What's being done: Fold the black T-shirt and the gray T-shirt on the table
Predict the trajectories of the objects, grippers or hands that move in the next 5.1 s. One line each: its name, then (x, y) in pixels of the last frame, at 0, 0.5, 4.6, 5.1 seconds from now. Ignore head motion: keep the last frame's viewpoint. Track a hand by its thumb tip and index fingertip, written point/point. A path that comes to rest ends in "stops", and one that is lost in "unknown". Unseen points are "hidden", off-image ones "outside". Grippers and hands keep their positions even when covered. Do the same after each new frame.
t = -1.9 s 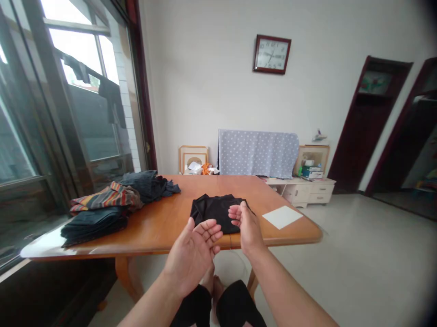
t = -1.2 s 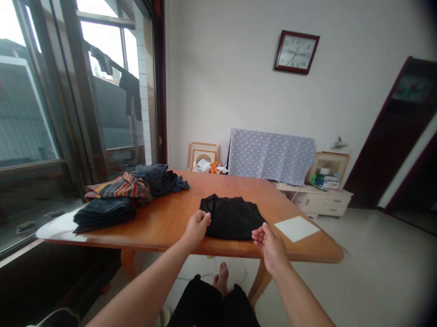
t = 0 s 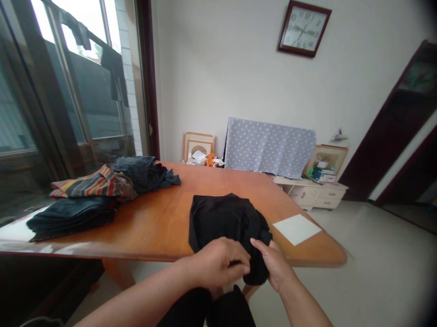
black T-shirt: (229, 225) (251, 244) (227, 210) (223, 215)
left hand: (249, 270)/(260, 278) (213, 202)/(207, 198) unknown
right hand: (252, 237)/(252, 232) (288, 265)/(285, 252) (287, 220)/(286, 215) (294, 235)/(295, 228)

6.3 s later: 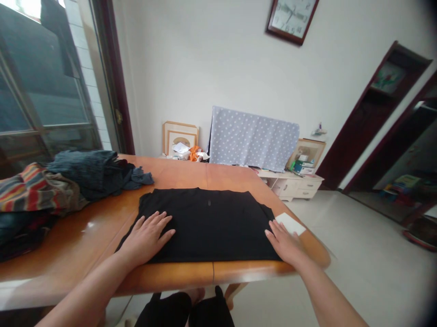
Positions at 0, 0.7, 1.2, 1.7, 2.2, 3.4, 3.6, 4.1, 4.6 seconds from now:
left hand: (173, 233)/(172, 219) (164, 229)/(164, 217) (148, 213)/(145, 204) (155, 209)/(151, 203) (156, 209)/(152, 203) (166, 217)/(159, 207) (165, 218)/(158, 207) (163, 217)/(157, 208) (162, 194)/(160, 191)
right hand: (269, 230)/(270, 221) (258, 234)/(261, 223) stops

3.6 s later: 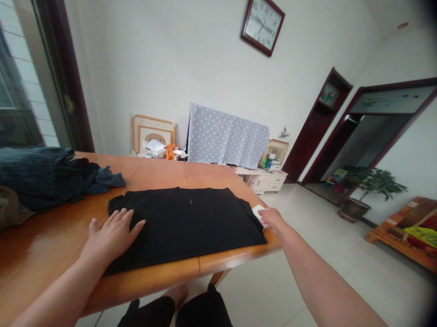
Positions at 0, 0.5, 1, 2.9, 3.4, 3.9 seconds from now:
black T-shirt: (186, 223) (186, 223) (184, 224) (194, 252) (187, 262) (187, 238)
left hand: (143, 222)/(133, 211) (141, 221)/(132, 213) (137, 197)/(135, 193) unknown
right hand: (257, 209)/(258, 211) (242, 205)/(243, 209) (230, 195)/(232, 196) (284, 254)/(278, 247) (270, 241)/(267, 236) (240, 211)/(239, 211)

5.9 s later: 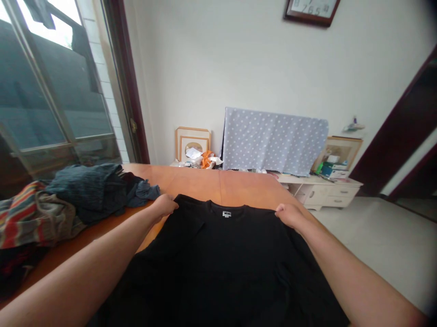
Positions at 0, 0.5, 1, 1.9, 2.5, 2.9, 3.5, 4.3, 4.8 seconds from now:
black T-shirt: (222, 271) (219, 231) (220, 229) (222, 253) (226, 303) (224, 302) (222, 262) (222, 262) (226, 258)
left hand: (178, 209)/(176, 208) (182, 196)/(180, 193) (155, 232)/(162, 220) (52, 315)/(55, 315) outside outside (152, 256)/(152, 254) (176, 243)/(175, 241) (177, 244)/(176, 241)
right hand: (277, 216)/(279, 217) (267, 199)/(264, 196) (273, 239)/(268, 228) outside/(372, 325) outside outside (338, 301)/(336, 307) (274, 215)/(276, 216) (280, 206)/(280, 206)

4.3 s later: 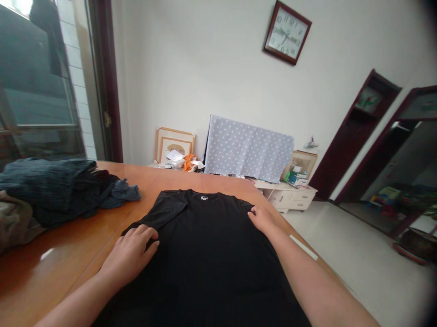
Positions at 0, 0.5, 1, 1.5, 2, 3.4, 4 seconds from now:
left hand: (158, 242)/(157, 241) (159, 243)/(157, 242) (160, 243)/(157, 241) (160, 243)/(158, 241) (159, 242)/(157, 242) (150, 236)/(150, 225) (149, 235)/(146, 231)
right hand: (250, 215)/(252, 215) (256, 206)/(256, 207) (265, 205)/(266, 206) (249, 202)/(247, 198) (253, 222)/(252, 222) (193, 210)/(196, 202) (188, 214)/(190, 208)

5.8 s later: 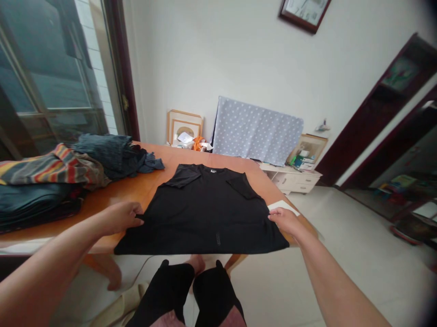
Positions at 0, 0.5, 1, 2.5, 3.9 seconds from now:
black T-shirt: (207, 211) (205, 208) (205, 209) (209, 205) (213, 198)
right hand: (271, 217)/(270, 216) (272, 213)/(269, 208) (266, 210)/(273, 218) (265, 194)/(266, 196) (250, 169)/(250, 168)

